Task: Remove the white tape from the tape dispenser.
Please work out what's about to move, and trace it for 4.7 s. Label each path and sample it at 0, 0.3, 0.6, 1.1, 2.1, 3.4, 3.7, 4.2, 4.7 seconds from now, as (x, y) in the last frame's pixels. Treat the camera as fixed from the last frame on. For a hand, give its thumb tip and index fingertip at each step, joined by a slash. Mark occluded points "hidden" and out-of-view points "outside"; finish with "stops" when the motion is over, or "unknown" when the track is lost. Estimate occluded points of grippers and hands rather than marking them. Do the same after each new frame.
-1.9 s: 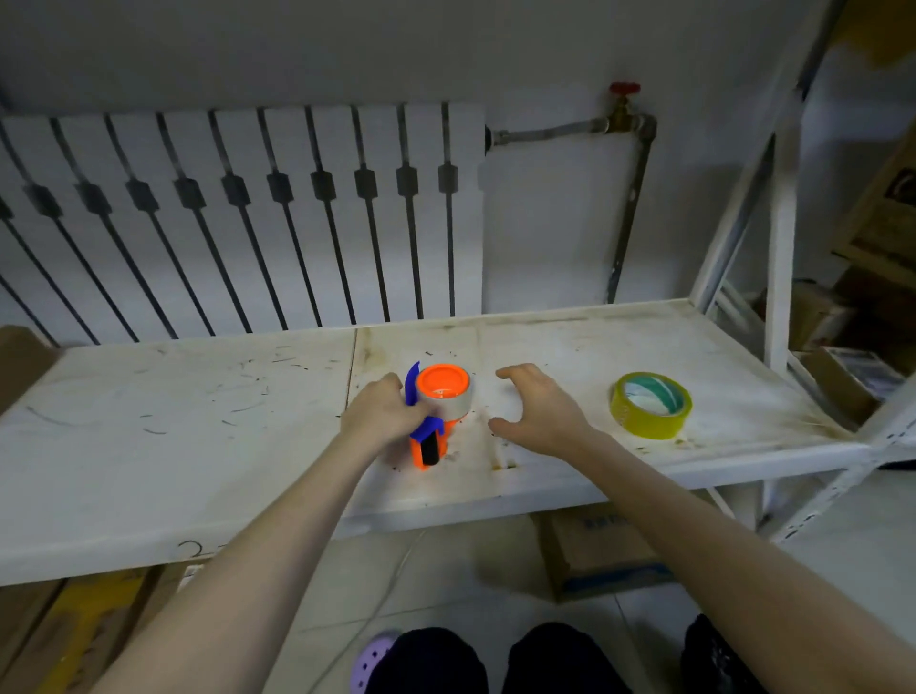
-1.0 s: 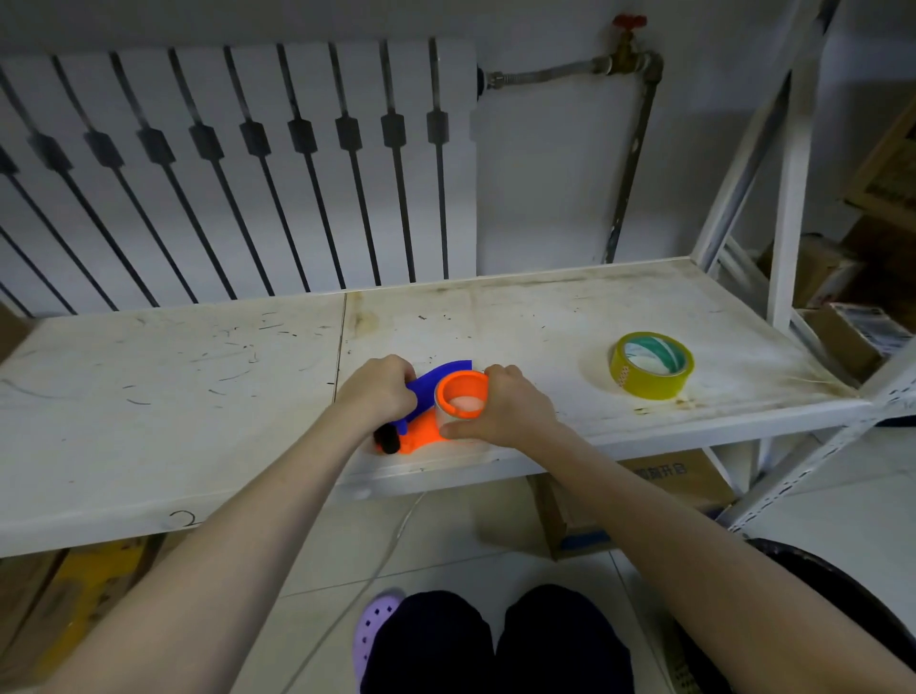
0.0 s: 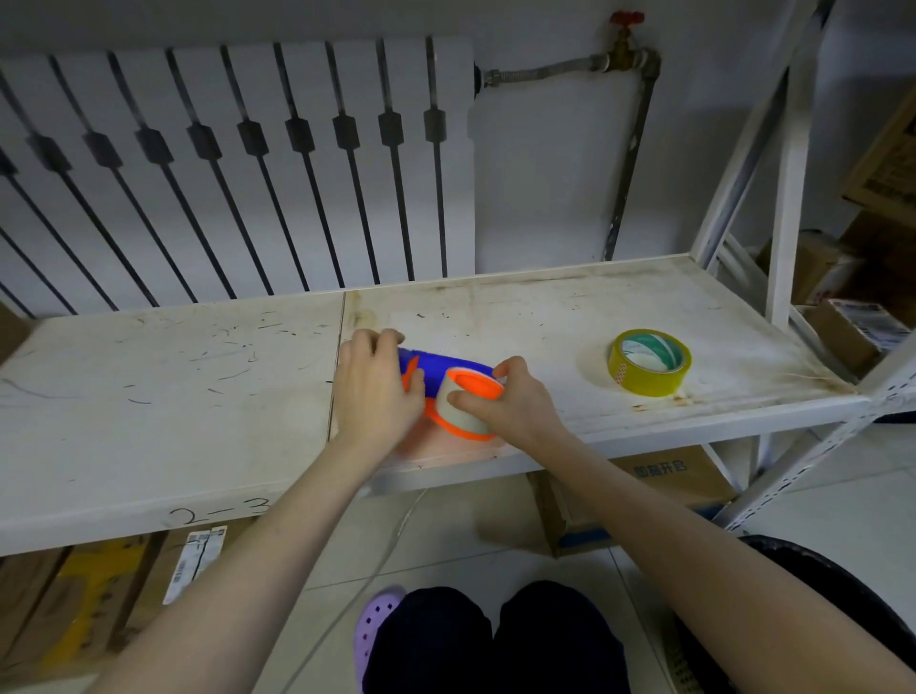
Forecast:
orange and blue tape dispenser: (447, 389) (450, 375) (456, 372) (441, 361) (421, 363) (432, 363) (446, 362) (436, 365) (450, 336)
white tape roll: (464, 402) (461, 402) (457, 404) (445, 391) (455, 388) (509, 348) (556, 359) (557, 351) (610, 296)
left hand: (412, 368)/(396, 340) (444, 377)/(438, 401) (444, 383)/(439, 384) (441, 378)/(420, 362) (439, 382)/(444, 384) (428, 377)/(421, 373) (431, 382)/(438, 376) (430, 396)/(439, 385) (440, 356)/(432, 311)
right hand: (452, 390)/(490, 372) (449, 383)/(481, 372) (483, 364)/(495, 366) (438, 418)/(463, 359) (441, 410)/(454, 379) (519, 361)/(511, 348) (561, 382)/(541, 361) (570, 378)/(561, 374) (620, 327)/(609, 301)

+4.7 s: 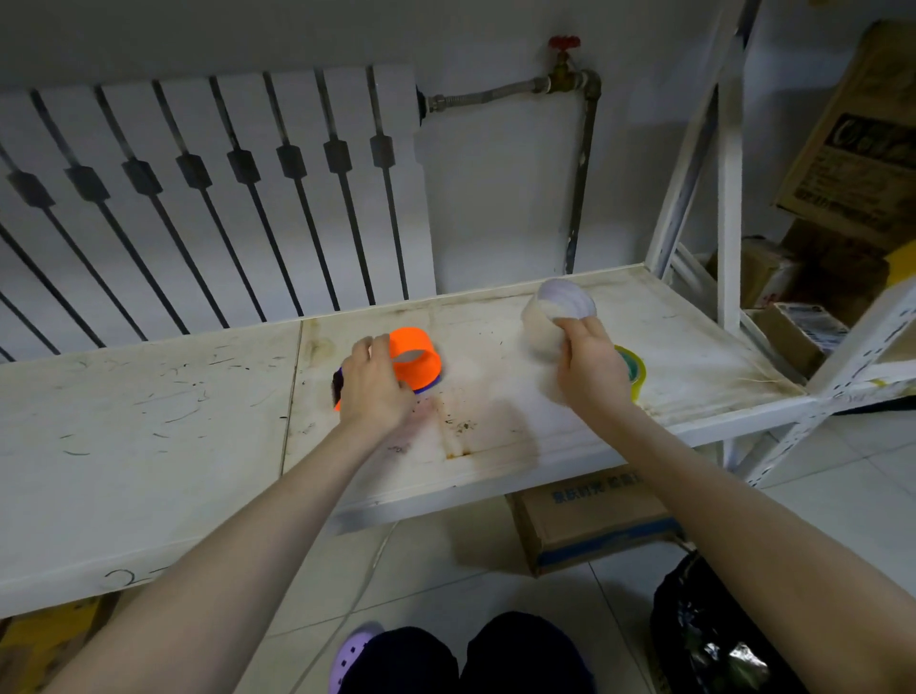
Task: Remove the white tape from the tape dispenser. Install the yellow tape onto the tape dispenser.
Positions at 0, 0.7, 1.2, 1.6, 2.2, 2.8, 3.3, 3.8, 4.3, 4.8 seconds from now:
orange and blue tape dispenser: (401, 365) (428, 379) (415, 405) (392, 426) (361, 420) stops
white tape roll: (558, 315) (665, 346) stops
yellow tape roll: (631, 371) (595, 375) (587, 378) (493, 390) (444, 365) (439, 382) (443, 390) (446, 426) (449, 395) (441, 378)
left hand: (393, 384)/(384, 339) (410, 384)/(414, 342) (381, 404)/(414, 366) (385, 390)/(413, 386) (449, 372)/(451, 350) (447, 375)/(455, 370) (432, 386)/(456, 368) (453, 410)/(461, 416) (422, 360)/(399, 368) (464, 411)/(463, 373)
right hand: (572, 345)/(560, 319) (605, 332)/(626, 328) (573, 390)/(571, 395) (503, 380)/(497, 356) (457, 372)/(455, 322) (459, 380)/(461, 365) (461, 387)/(473, 378) (452, 423)/(444, 394) (467, 369)/(469, 350) (462, 370)/(469, 346)

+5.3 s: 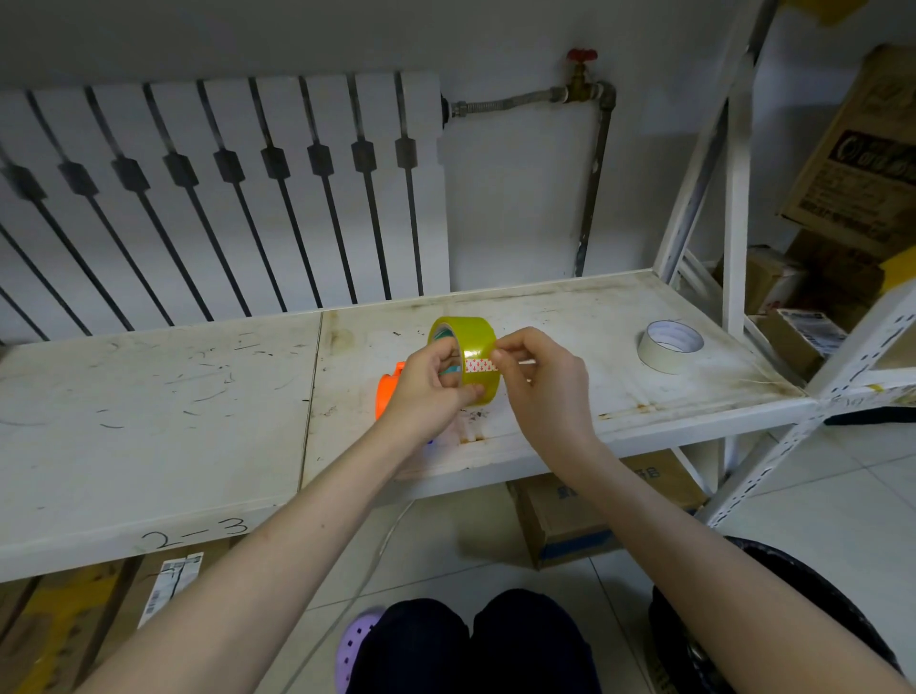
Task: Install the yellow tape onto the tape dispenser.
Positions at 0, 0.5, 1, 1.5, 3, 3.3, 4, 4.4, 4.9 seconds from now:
orange and blue tape dispenser: (388, 393) (388, 393) (388, 393) (388, 393) (407, 377) (415, 382) (426, 395) (423, 401) (421, 407)
yellow tape roll: (465, 359) (468, 362) (476, 375) (490, 418) (464, 380) (458, 374) (458, 370) (452, 388) (451, 394)
left hand: (485, 390)/(486, 349) (489, 399)/(492, 354) (488, 406)/(488, 373) (495, 398)/(493, 393) (412, 382)/(413, 387) (405, 375)/(414, 369) (419, 407)/(425, 404) stops
right hand: (499, 348)/(495, 347) (511, 344)/(507, 346) (508, 359)/(502, 366) (513, 363)/(504, 374) (479, 376)/(467, 381) (467, 371)/(465, 378) (469, 360)/(465, 364) (456, 377)/(457, 391) (455, 385)/(458, 376)

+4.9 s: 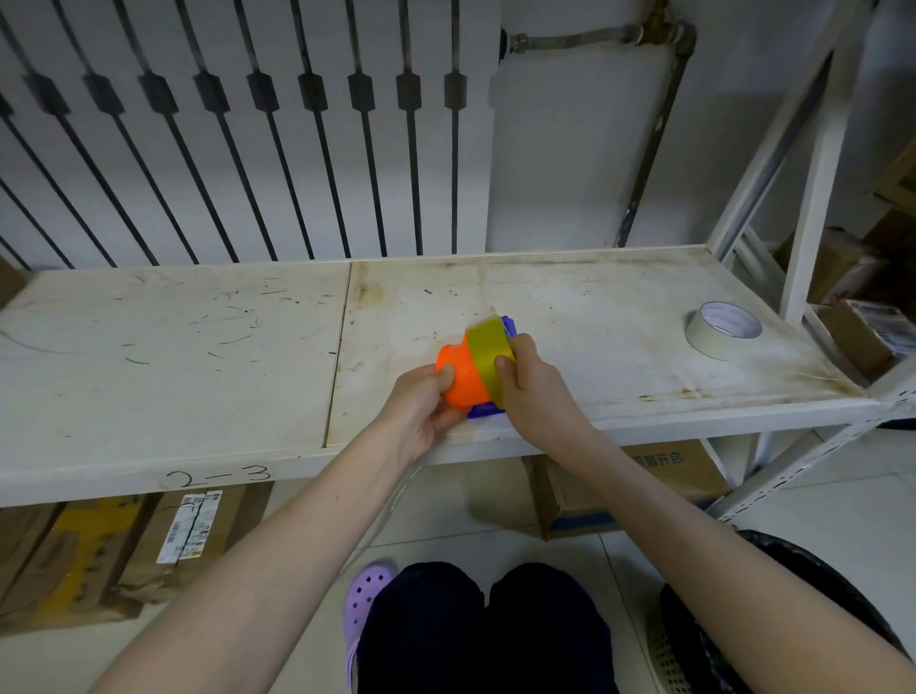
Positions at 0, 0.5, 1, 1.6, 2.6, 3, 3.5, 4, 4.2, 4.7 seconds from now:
orange and blue tape dispenser: (464, 372) (471, 368) (474, 363) (468, 360) (473, 371) (484, 382) (484, 382) (468, 363) (464, 366) (468, 359)
yellow tape roll: (491, 361) (497, 364) (505, 364) (538, 358) (538, 329) (521, 317) (556, 320) (504, 349) (499, 354) (495, 373)
left hand: (453, 370)/(458, 368) (468, 372)/(479, 371) (474, 365)/(485, 371) (454, 362)/(462, 363) (464, 339)/(419, 316) (488, 327)/(493, 333) (460, 312)/(439, 294) (450, 370)/(457, 371) (454, 372)/(461, 374) (466, 364)/(476, 374)
right hand: (497, 352)/(499, 342) (508, 363)/(505, 369) (519, 362)/(510, 369) (553, 357)/(542, 373) (531, 378)/(520, 359) (514, 350)/(521, 331) (567, 324)/(553, 343) (517, 340)/(507, 364) (509, 343)/(509, 369) (499, 361)/(495, 362)

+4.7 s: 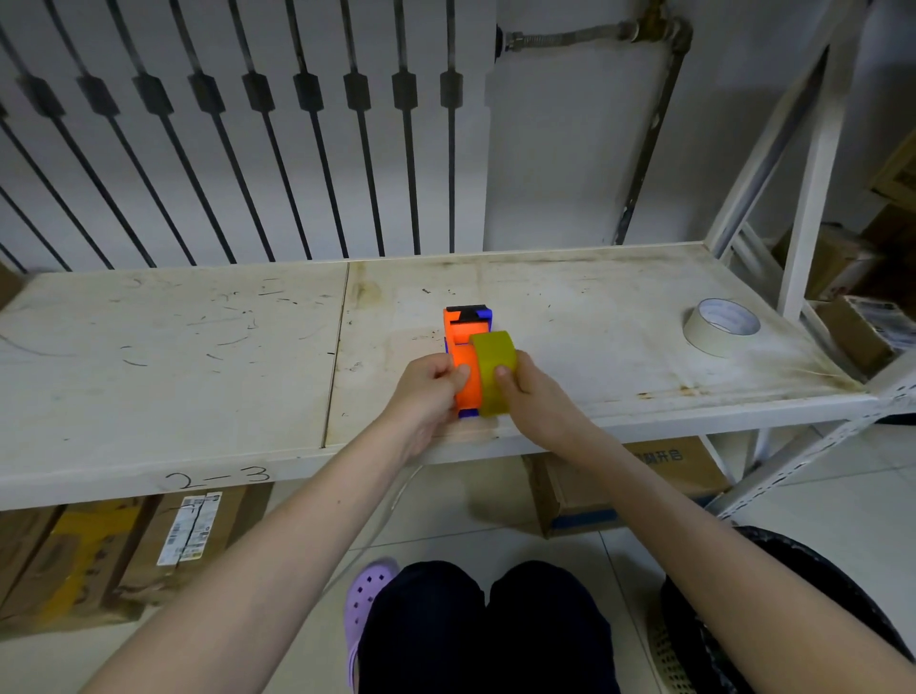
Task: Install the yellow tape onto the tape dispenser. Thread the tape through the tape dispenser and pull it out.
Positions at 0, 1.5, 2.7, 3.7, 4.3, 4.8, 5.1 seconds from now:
orange and blue tape dispenser: (465, 358) (460, 315) (476, 339) (464, 363) (483, 338) (477, 340) (475, 371)
yellow tape roll: (494, 372) (475, 360) (472, 387) (472, 394) (484, 388) (486, 388) (498, 386)
left hand: (464, 363)/(474, 373) (455, 337)/(481, 336) (487, 369)/(490, 361) (484, 374)/(475, 375) (496, 393)/(481, 386) (501, 416)/(488, 374) (517, 395)/(488, 365)
right hand: (497, 360)/(493, 361) (493, 382)/(500, 374) (500, 358)/(512, 341) (493, 340)/(489, 349) (516, 332)/(515, 334) (509, 328)/(508, 336) (516, 325)/(510, 332)

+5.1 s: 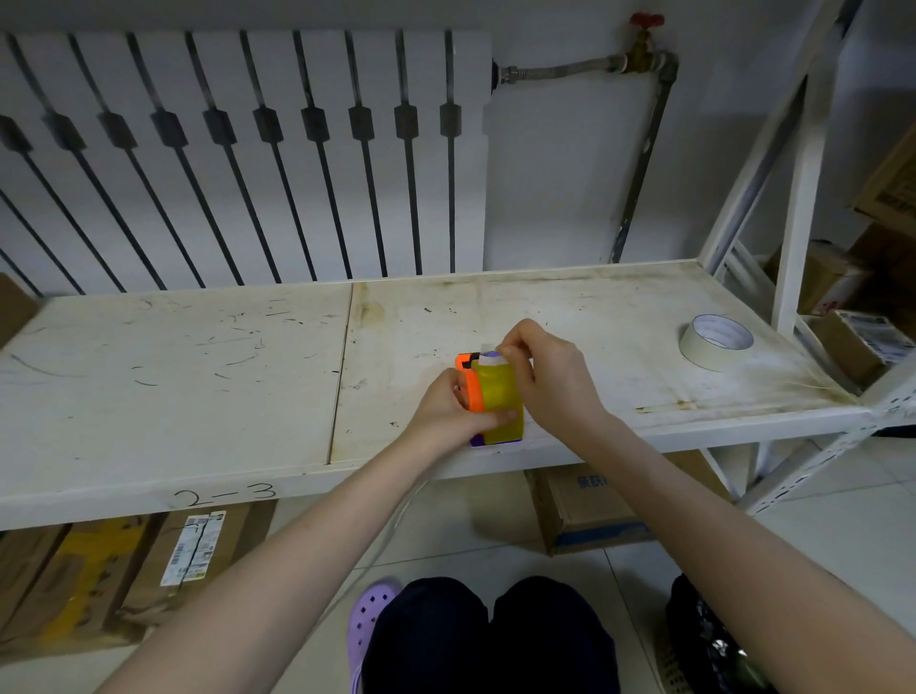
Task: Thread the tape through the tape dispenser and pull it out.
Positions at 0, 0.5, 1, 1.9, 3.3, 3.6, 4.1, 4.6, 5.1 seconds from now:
orange and blue tape dispenser: (474, 388) (472, 393) (477, 396) (488, 369) (478, 372) stops
yellow tape roll: (498, 402) (488, 410) (484, 421) (479, 409) (493, 428) (495, 429) (486, 429) stops
left hand: (516, 411)/(488, 382) (518, 405)/(510, 394) (507, 417)/(510, 405) (496, 442)/(486, 393) (515, 384)/(476, 336) (516, 386)/(483, 338) (506, 391)/(480, 340) (519, 369)/(487, 339) (518, 376)/(487, 340)
right hand: (514, 343)/(509, 350) (508, 344)/(501, 351) (506, 354)/(511, 366) (518, 323)/(517, 329) (516, 336)/(530, 346) (510, 331)/(519, 338) (498, 331)/(501, 330) (500, 329)/(509, 340) (507, 332)/(508, 335)

